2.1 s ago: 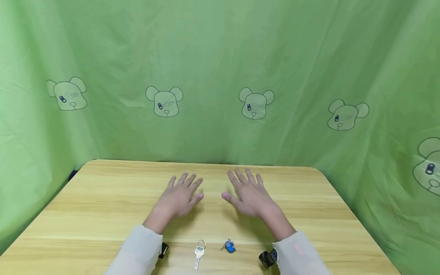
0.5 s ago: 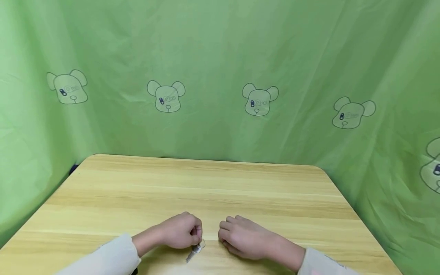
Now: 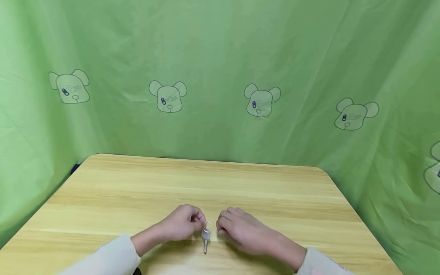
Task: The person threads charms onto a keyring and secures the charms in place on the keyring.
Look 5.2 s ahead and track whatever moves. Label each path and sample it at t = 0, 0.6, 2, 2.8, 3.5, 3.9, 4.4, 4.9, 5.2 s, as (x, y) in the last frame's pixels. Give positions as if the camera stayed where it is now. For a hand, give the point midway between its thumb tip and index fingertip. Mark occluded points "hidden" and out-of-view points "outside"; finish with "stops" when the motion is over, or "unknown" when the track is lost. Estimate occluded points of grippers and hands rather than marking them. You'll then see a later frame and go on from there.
silver key on a keyring: (206, 235) (215, 195) (221, 173) (226, 171) stops
small blue charm: hidden (232, 192) hidden (238, 166) (238, 166) (237, 166) hidden hidden hidden
left hand: (216, 225) (223, 188) (233, 167) (235, 168) (235, 169) (235, 170) (233, 168) stops
right hand: (231, 230) (234, 193) (240, 167) stops

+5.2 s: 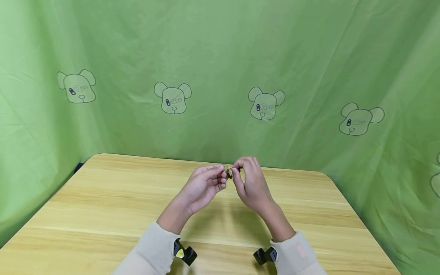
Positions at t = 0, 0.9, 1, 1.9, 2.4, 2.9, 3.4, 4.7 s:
silver key on a keyring: (229, 173) (230, 179) (230, 180) (229, 178) (229, 177) (228, 177) (228, 177) (228, 182)
left hand: (235, 169) (238, 176) stops

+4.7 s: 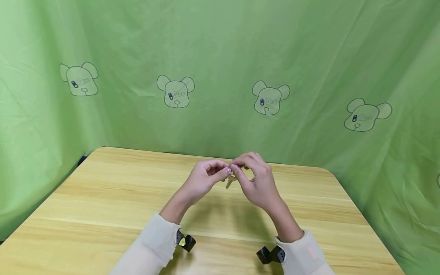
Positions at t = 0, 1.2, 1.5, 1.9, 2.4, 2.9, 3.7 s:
silver key on a keyring: (231, 178) (222, 172) (222, 172) (223, 172) (224, 174) stops
small blue charm: (245, 167) (239, 170) (238, 171) (241, 173) (230, 180) stops
left hand: (242, 170) (232, 166) (232, 165) (233, 165) (235, 166) (238, 166) (235, 169)

